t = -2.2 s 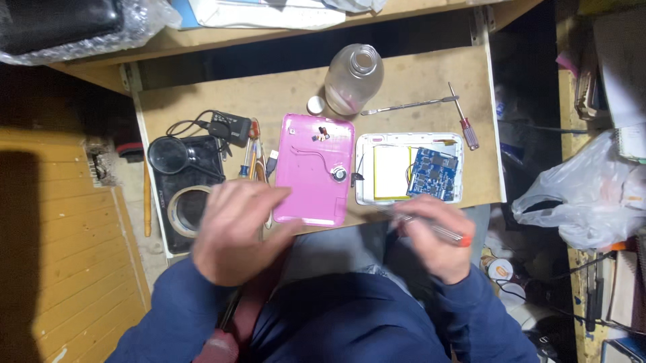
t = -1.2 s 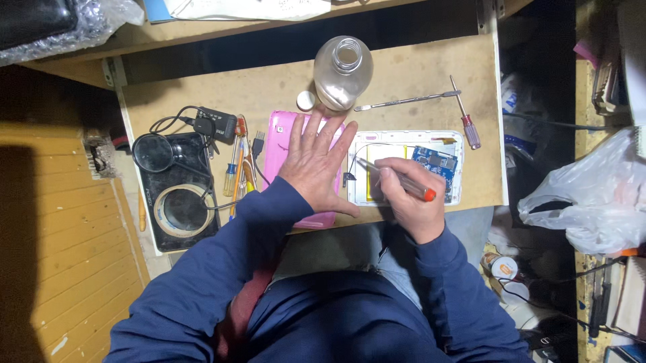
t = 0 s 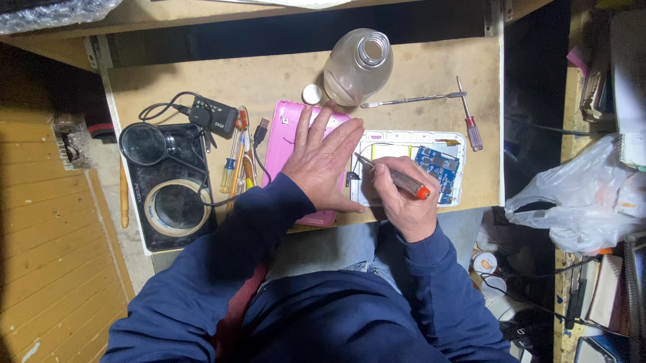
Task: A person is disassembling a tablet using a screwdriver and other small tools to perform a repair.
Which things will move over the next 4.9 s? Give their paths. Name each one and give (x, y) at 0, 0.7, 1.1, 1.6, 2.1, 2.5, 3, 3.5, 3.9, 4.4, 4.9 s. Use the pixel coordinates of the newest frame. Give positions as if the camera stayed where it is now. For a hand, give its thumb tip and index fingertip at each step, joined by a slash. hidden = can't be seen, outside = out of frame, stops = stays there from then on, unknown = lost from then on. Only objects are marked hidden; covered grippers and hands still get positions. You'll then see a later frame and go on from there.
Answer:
clear tester screwdriver with red cap: (394, 175) (394, 176) (403, 171) (404, 149) (440, 126) (480, 101) (491, 116) (505, 190) (499, 185) (495, 187) (487, 184)
opened white tablet with battery and blue circuit board: (408, 168) (408, 168) (408, 168) (409, 169) (418, 170) (414, 148) (416, 155) (412, 175) (396, 188) (410, 201) (417, 216)
left hand: (360, 210)/(360, 132) (354, 189)/(353, 135) (377, 225)/(362, 197) (372, 225)/(354, 200) (377, 205)/(357, 187) (391, 166)/(377, 157) (385, 144)/(393, 136) (413, 134)/(415, 137) (393, 144)/(397, 149) (400, 165)/(399, 156) (400, 186)/(404, 179)
right hand: (380, 163)/(377, 162) (378, 167)/(374, 165) (385, 163)/(381, 163) (394, 162)/(384, 139) (421, 127)/(419, 110) (456, 101)/(462, 78) (465, 117)/(456, 100) (489, 182)/(481, 169) (485, 179)/(478, 168) (481, 179)/(473, 172) (474, 178)/(469, 170)

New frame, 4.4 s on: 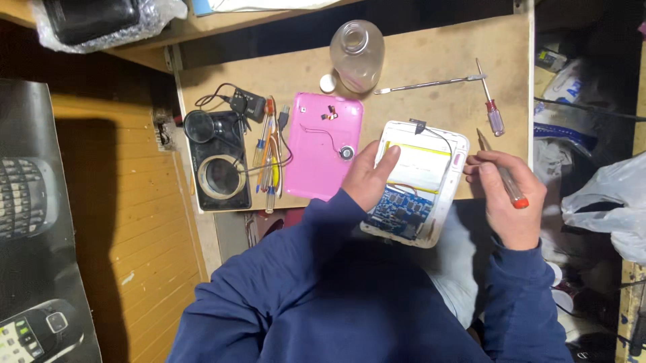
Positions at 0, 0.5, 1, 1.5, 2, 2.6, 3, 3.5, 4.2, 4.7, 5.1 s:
clear tester screwdriver with red cap: (502, 172) (497, 170) (496, 169) (495, 172) (484, 175) (442, 170) (426, 158) (412, 153) stops
opened white tablet with battery and blue circuit board: (414, 185) (417, 199) (423, 214) (421, 221) (424, 232) (288, 223) (282, 227) (264, 231) (268, 222) (259, 223) (255, 225)
left hand: (396, 147)/(404, 140) (394, 167)/(405, 162) (398, 184)/(411, 180) (396, 190)/(410, 185) (400, 202)/(411, 205) (254, 200)/(268, 184) (247, 205)/(262, 186) (229, 213)/(250, 191) (230, 206)/(250, 190) (226, 204)/(237, 190) (224, 208)/(233, 191)
right hand: (485, 164)/(480, 157) (482, 163)/(479, 155) (479, 161)/(474, 155) (478, 163)/(475, 158) (466, 177)/(464, 163) (428, 162)/(432, 150) (441, 164)/(416, 147) (367, 184)/(369, 177) (360, 170)/(364, 171) (320, 157)/(320, 149) (325, 155)/(319, 147)

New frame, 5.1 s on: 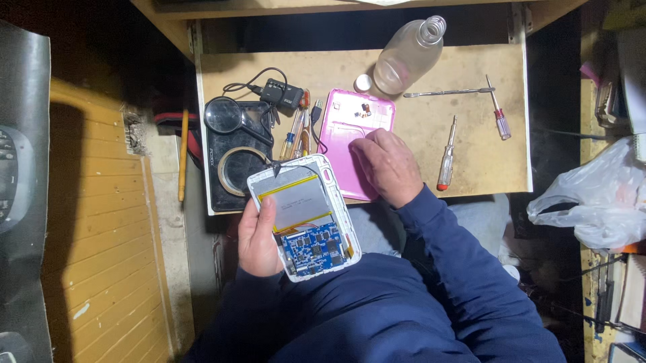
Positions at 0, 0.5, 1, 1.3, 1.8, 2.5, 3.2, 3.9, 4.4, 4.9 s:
opened white tablet with battery and blue circuit board: (304, 218) (321, 233) (329, 237) (329, 235) (324, 232) (332, 230) (348, 226) (384, 206) (433, 160) (428, 157)
pink tablet back cover: (355, 144) (356, 144) (341, 136) (333, 133) stops
white bottle cap: (363, 83) (363, 83) (363, 83) (363, 83) (367, 69) (392, 143) (416, 87) (445, 19) stops
left hand: (270, 199)/(277, 181) (286, 210)/(294, 197) (297, 212)/(308, 194) (296, 211)/(308, 192) (292, 208)/(304, 190) (302, 205)/(313, 188) (323, 196)/(334, 184) (365, 178)/(370, 155) (428, 126)/(426, 126) (430, 126)/(392, 133)
right hand: (360, 152)/(355, 143) (388, 152)/(397, 150) (376, 138)/(378, 136) (367, 132)/(370, 128) (374, 82)/(363, 68) (396, 148)/(395, 143) (442, 43)/(441, 25) (495, 74)/(513, 80) (477, 143)/(488, 151) (498, 130)/(507, 127)

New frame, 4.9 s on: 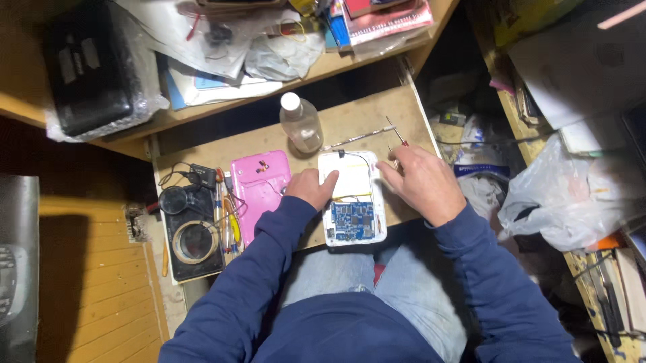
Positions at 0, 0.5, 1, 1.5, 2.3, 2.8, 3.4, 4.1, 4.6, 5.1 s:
white bottle cap: (290, 101) hidden hidden hidden (292, 100) (267, 93) (179, 113) (171, 130) (173, 128) (176, 128)
clear plastic bottle: (301, 126) (301, 126) (298, 112) (300, 118) (298, 120) (284, 114) (209, 131) (203, 141) (207, 139) (212, 137)
small clear zip bag with black parts: (224, 35) (224, 35) (224, 35) (224, 35) (224, 35) (224, 35) (224, 35) (227, 38) (237, 39) (297, 81)
left hand: (339, 173)/(320, 184) (324, 181)/(315, 185) (313, 131)/(286, 90) (310, 130)/(295, 104) (312, 129)/(291, 98) (290, 122)/(264, 88) (208, 133)/(172, 102) (202, 148)/(163, 117) (206, 145)/(168, 114) (211, 145)/(171, 109)
right hand: (380, 166)/(393, 161) (283, 120)/(281, 94) (289, 117)/(297, 102) (281, 109)/(316, 93) (280, 110)/(313, 93) (271, 78)/(273, 63) (268, 38)/(280, 41) (256, 11)/(257, 12) outside/(258, 6) (331, 49)/(324, 61)

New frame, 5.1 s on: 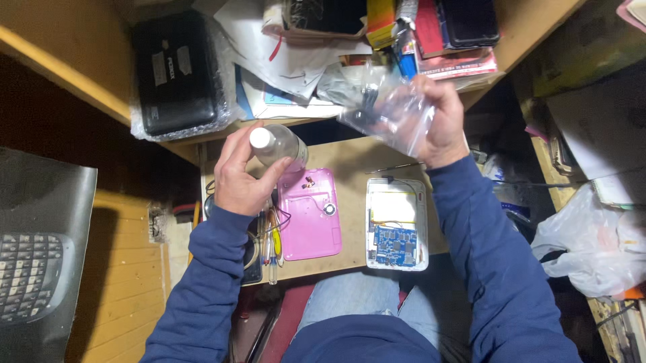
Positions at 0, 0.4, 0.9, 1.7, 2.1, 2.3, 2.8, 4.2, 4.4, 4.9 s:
white bottle cap: (260, 138) (273, 135) (286, 136) (255, 151) (255, 150) (252, 151) (257, 149) (250, 139) stops
clear plastic bottle: (281, 149) (292, 145) (303, 149) (276, 158) (275, 158) (270, 160) (265, 154) stops
small clear zip bag with black parts: (389, 109) (403, 151) (398, 144) (312, 58) (306, 64) (301, 63) (318, 72) stops
left hand: (289, 158)/(260, 120) (301, 156)/(274, 115) (312, 161)/(289, 118) (281, 173)/(256, 131) (279, 173)/(256, 134) (277, 174)/(253, 135) (278, 170)/(255, 128) (272, 184)/(241, 157) (354, 251)/(351, 232) (396, 265)/(380, 222)
right hand: (424, 85)/(415, 94) (432, 129)/(428, 139) (428, 117)/(423, 126) (325, 81)/(309, 72) (319, 85)/(301, 66) (316, 79)/(294, 68) (322, 173)/(319, 165) (337, 170)/(331, 160) (420, 185)/(414, 174) (427, 219)/(428, 210)

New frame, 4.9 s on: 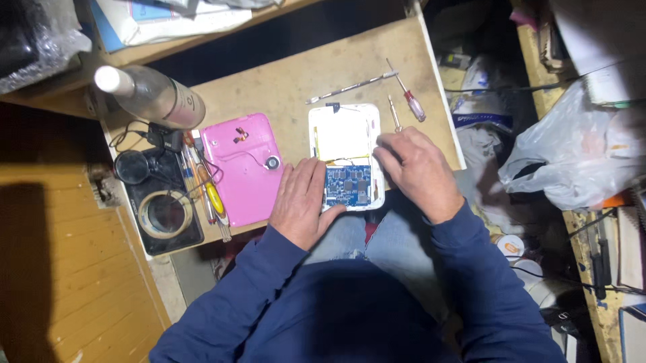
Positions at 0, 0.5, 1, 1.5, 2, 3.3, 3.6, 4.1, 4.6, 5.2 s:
clear tester screwdriver with red cap: (397, 123) (397, 123) (397, 123) (397, 123) (397, 123) (431, 141) (447, 158) (423, 126) (413, 112) (414, 114)
left hand: (346, 208)/(322, 162) (347, 208)/(326, 159) (347, 209)/(331, 159) (348, 210)/(334, 160) (348, 208)/(334, 158) (346, 201)/(333, 155) (349, 203)/(334, 151) (344, 166)/(320, 123) (343, 146)/(314, 109) (370, 142)/(312, 99)
right hand: (377, 152)/(378, 141) (378, 155)/(377, 145) (415, 145)/(414, 134) (408, 114)/(420, 100) (423, 113)/(432, 109) (433, 149)/(435, 133) (450, 147)/(447, 149) (419, 121)/(412, 120) (398, 101)/(391, 104) (398, 102)/(389, 108)

